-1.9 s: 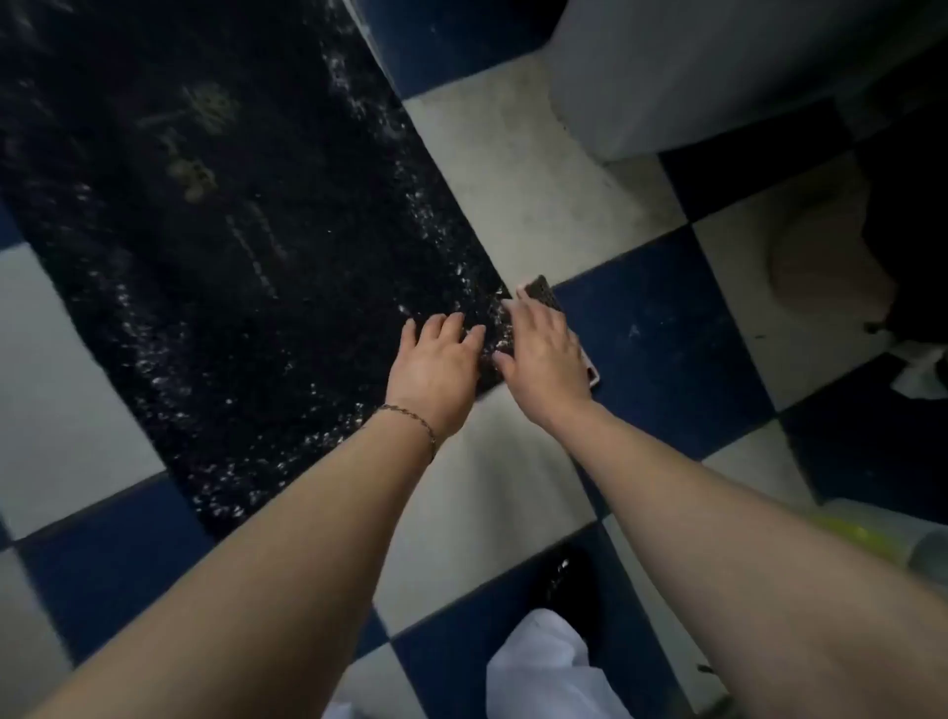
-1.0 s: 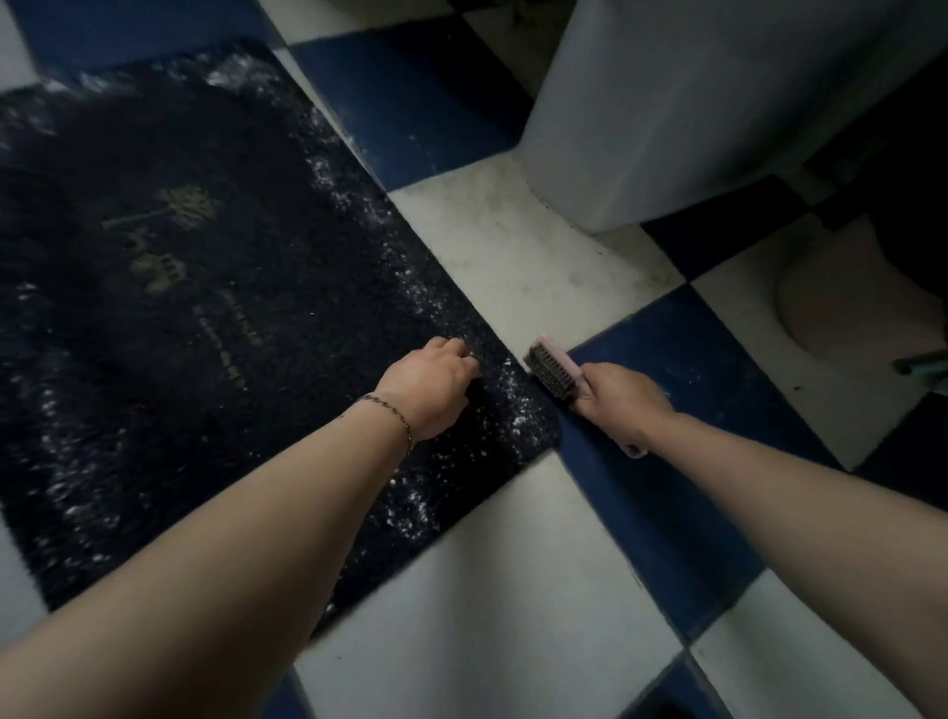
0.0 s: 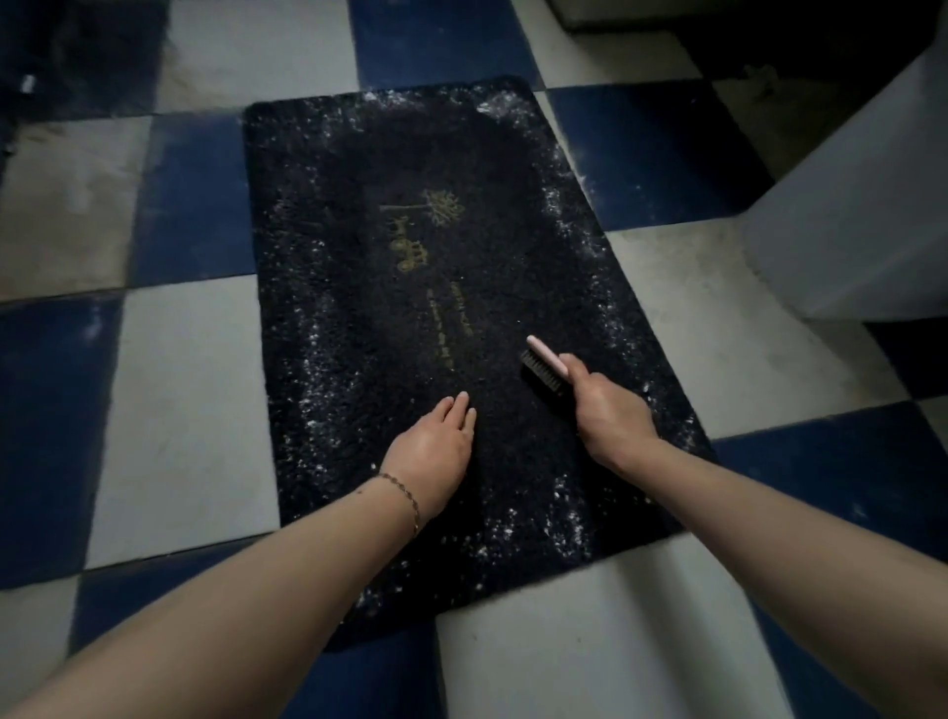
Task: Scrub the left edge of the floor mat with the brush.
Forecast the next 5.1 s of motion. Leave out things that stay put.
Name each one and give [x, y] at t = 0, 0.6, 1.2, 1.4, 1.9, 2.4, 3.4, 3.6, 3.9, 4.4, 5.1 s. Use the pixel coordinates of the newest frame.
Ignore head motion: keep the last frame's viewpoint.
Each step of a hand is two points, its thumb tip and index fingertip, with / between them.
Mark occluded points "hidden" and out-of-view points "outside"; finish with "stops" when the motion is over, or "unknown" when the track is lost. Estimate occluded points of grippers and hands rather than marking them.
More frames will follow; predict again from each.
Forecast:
pink scrub brush: [551, 366] [533, 364] [532, 332] [532, 319] [395, 521] [424, 529] [429, 525] [393, 551] [393, 550] [456, 515] [418, 516]
black floor mat with gold print: [437, 289] [437, 289] [433, 254] stops
left hand: [436, 448]/[476, 395] [444, 448]/[473, 379] [487, 399]/[491, 328] [454, 414]/[464, 362] [365, 578]/[373, 447] [379, 579]/[375, 456] [398, 566]/[361, 448] [393, 569]/[362, 451] [395, 564]/[364, 453] [397, 562]/[354, 452] [393, 570]/[341, 456]
right hand: [577, 397]/[566, 350] [551, 395]/[537, 355] [556, 351]/[532, 324] [552, 338]/[530, 314] [424, 567]/[394, 524] [471, 569]/[425, 535] [465, 571]/[425, 536] [427, 589]/[389, 563] [428, 587]/[393, 555] [498, 556]/[460, 520] [456, 552]/[419, 519]

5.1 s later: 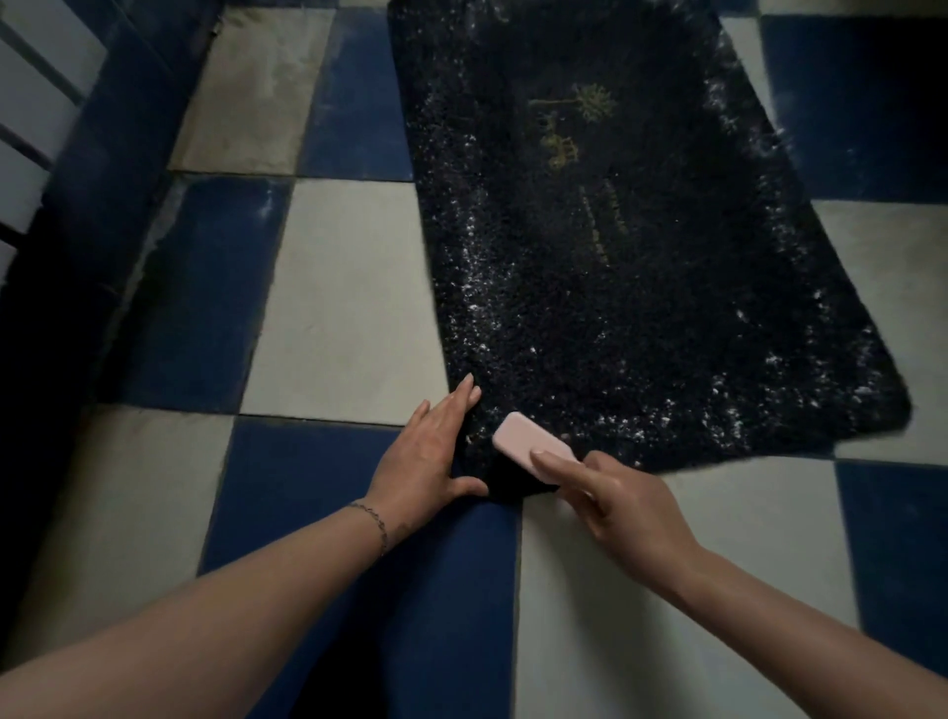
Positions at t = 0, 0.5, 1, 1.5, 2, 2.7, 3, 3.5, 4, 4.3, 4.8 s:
pink scrub brush: [532, 446] [562, 406] [489, 449] [497, 456] [562, 400] [560, 454] [503, 469] [532, 462] [611, 435] [533, 475] [594, 426]
left hand: [492, 490]/[468, 372] [494, 487]/[467, 371] [489, 488]/[461, 371] [486, 486]/[462, 369] [491, 477]/[477, 384] [489, 476]/[473, 381] [482, 470]/[472, 381] [505, 498]/[521, 381] [503, 489]/[520, 385] [518, 478]/[521, 381] [503, 483]/[527, 379]
right hand: [562, 490]/[534, 449] [581, 451]/[558, 413] [512, 477]/[485, 451] [524, 500]/[497, 460] [571, 443]/[557, 400] [583, 507]/[561, 460] [518, 503]/[491, 464] [547, 503]/[517, 458] [618, 478]/[607, 434] [543, 512]/[515, 469] [603, 469]/[586, 424]

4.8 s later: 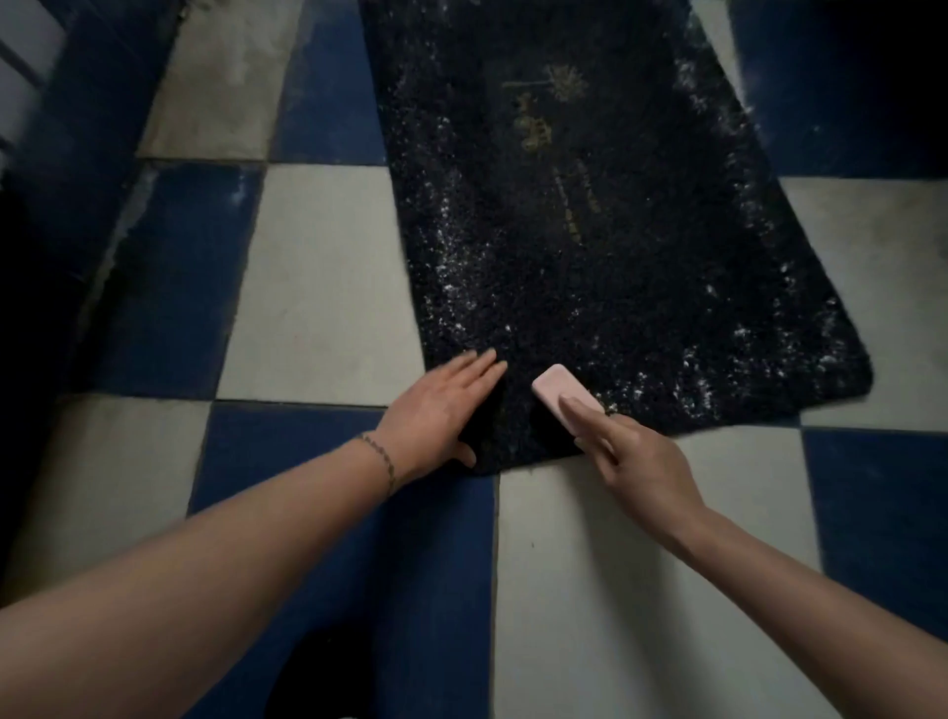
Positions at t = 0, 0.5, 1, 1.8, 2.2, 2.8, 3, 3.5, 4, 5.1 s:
pink scrub brush: [567, 399] [566, 369] [534, 384] [514, 380] [532, 369] [558, 397] [544, 405] [652, 389] [644, 394] [551, 383]
left hand: [480, 458]/[501, 355] [474, 460]/[499, 349] [461, 461]/[490, 340] [436, 437]/[476, 328] [436, 423]/[481, 327] [477, 412]/[493, 342] [528, 450]/[516, 374] [532, 442]/[516, 364] [542, 450]/[526, 364] [540, 450]/[528, 363]
right hand: [577, 441]/[559, 397] [573, 410]/[557, 366] [549, 427]/[524, 383] [521, 423]/[500, 382] [538, 407]/[518, 367] [564, 439]/[551, 394] [545, 447]/[532, 400] [645, 431]/[643, 385] [649, 433]/[642, 389] [557, 419]/[543, 378]

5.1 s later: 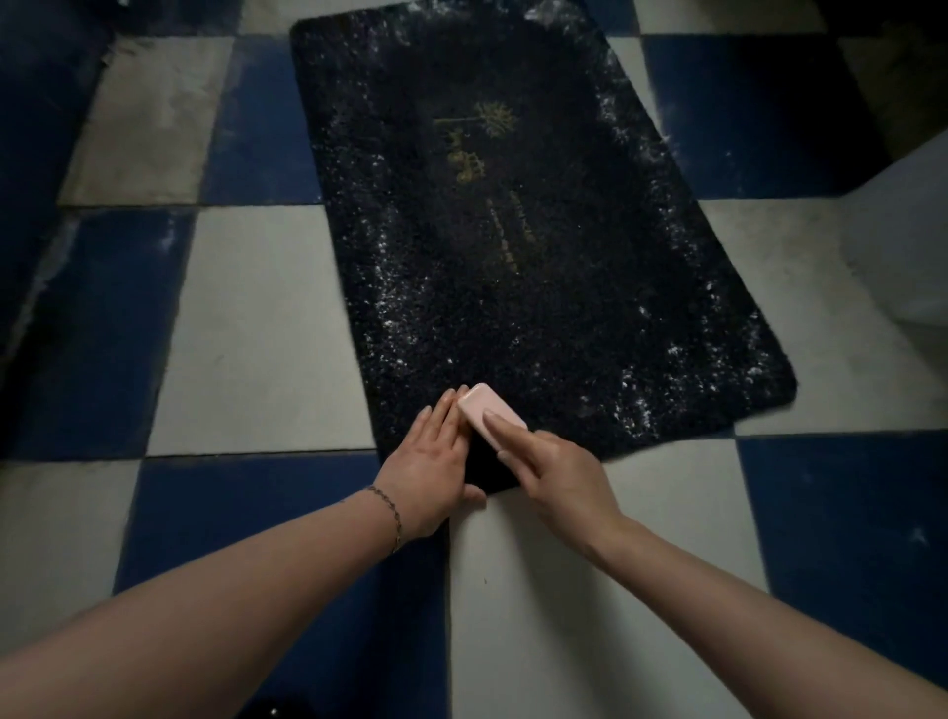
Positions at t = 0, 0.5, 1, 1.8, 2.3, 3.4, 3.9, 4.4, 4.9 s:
pink scrub brush: [492, 417] [567, 387] [583, 417] [588, 411] [476, 458] [537, 397] [463, 402] [531, 399] [594, 441]
left hand: [488, 484]/[472, 397] [490, 482]/[471, 396] [487, 483]/[461, 394] [478, 482]/[456, 392] [458, 462]/[450, 391] [462, 472]/[435, 393] [459, 471]/[433, 394] [471, 473]/[448, 392] [470, 490]/[447, 399]
right hand: [500, 453]/[484, 412] [569, 425]/[562, 383] [588, 457]/[576, 413] [592, 448]/[584, 405] [482, 505]/[468, 454] [546, 435]/[533, 395] [471, 433]/[450, 395] [531, 448]/[522, 400] [601, 487]/[592, 439]

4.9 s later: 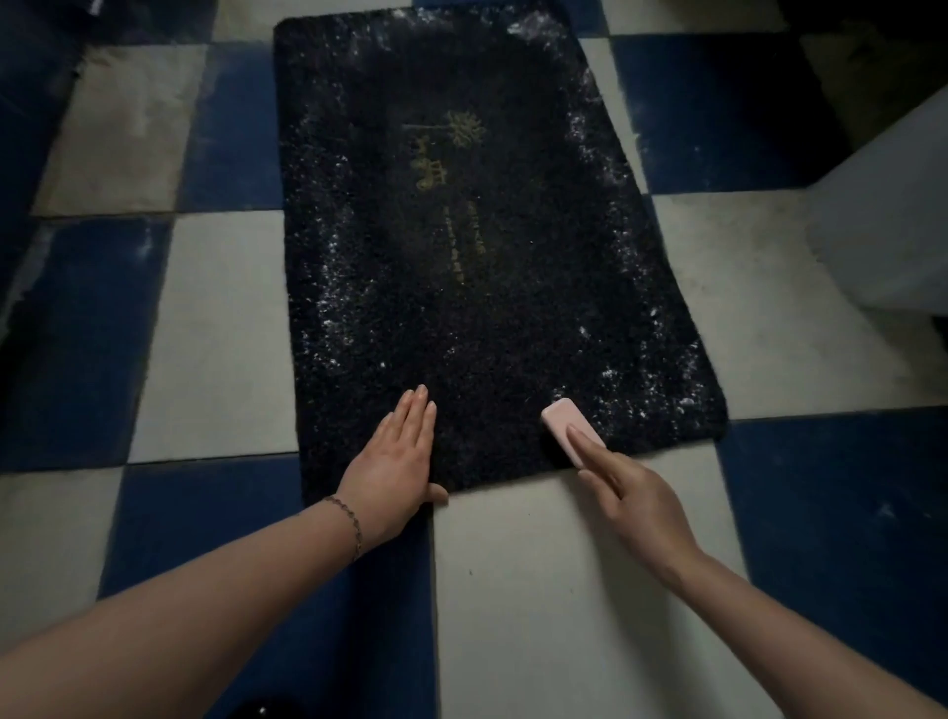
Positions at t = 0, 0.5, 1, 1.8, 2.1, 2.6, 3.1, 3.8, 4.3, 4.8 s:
pink scrub brush: [572, 431] [529, 448] [628, 427] [604, 419] [509, 434] [587, 404] [603, 396] [578, 390] [512, 426] [584, 415]
left hand: [453, 485]/[428, 396] [486, 449]/[486, 387] [494, 471]/[485, 391] [488, 464]/[484, 391] [487, 462]/[485, 397] [505, 458]/[493, 385] [497, 457]/[490, 388] [497, 459]/[490, 388] [482, 463]/[470, 397] [489, 472]/[474, 395]
right hand: [580, 476]/[570, 429] [529, 488]/[520, 441] [622, 464]/[624, 419] [601, 455]/[597, 411] [514, 473]/[496, 431] [581, 445]/[576, 403] [603, 428]/[598, 388] [574, 423]/[568, 384] [511, 466]/[499, 421] [581, 451]/[577, 406]

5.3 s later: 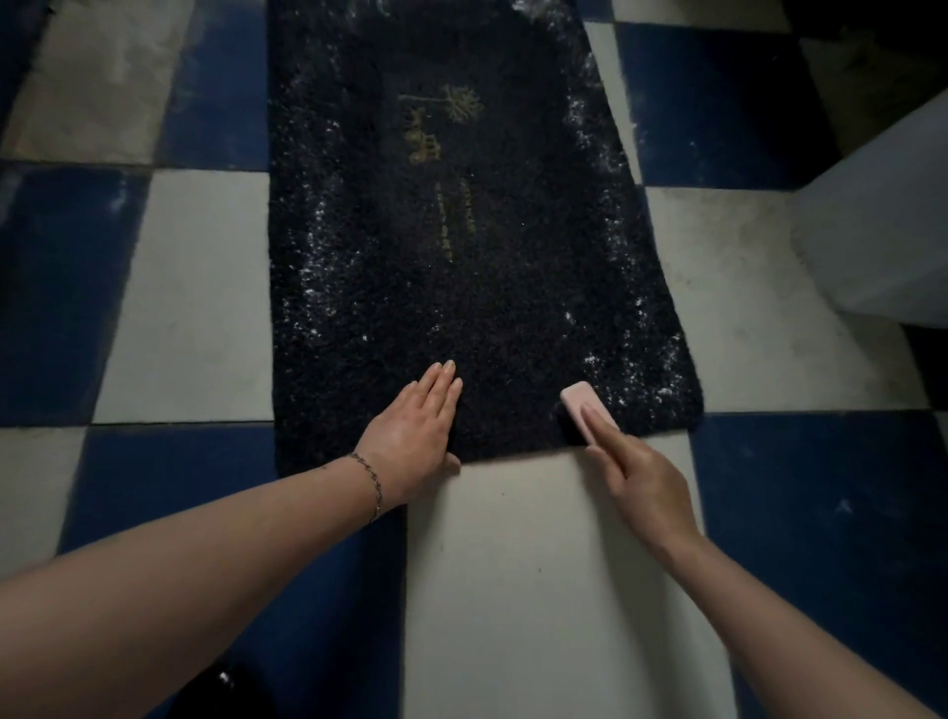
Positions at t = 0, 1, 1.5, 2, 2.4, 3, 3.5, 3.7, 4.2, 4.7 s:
pink scrub brush: [590, 414] [554, 400] [486, 384] [478, 414] [553, 419] [566, 426] [518, 416] [523, 412] [544, 403] [593, 396]
left hand: [461, 448]/[454, 373] [437, 437]/[428, 364] [447, 440]/[430, 358] [446, 438]/[430, 359] [447, 441]/[428, 361] [465, 435]/[475, 366] [486, 428]/[493, 362] [487, 438]/[490, 362] stops
right hand: [588, 450]/[585, 406] [554, 435]/[548, 388] [498, 417]/[478, 380] [490, 455]/[466, 413] [561, 462]/[547, 413] [572, 465]/[562, 418] [525, 458]/[512, 413] [537, 448]/[518, 407] [544, 445]/[538, 401] [595, 436]/[593, 392]

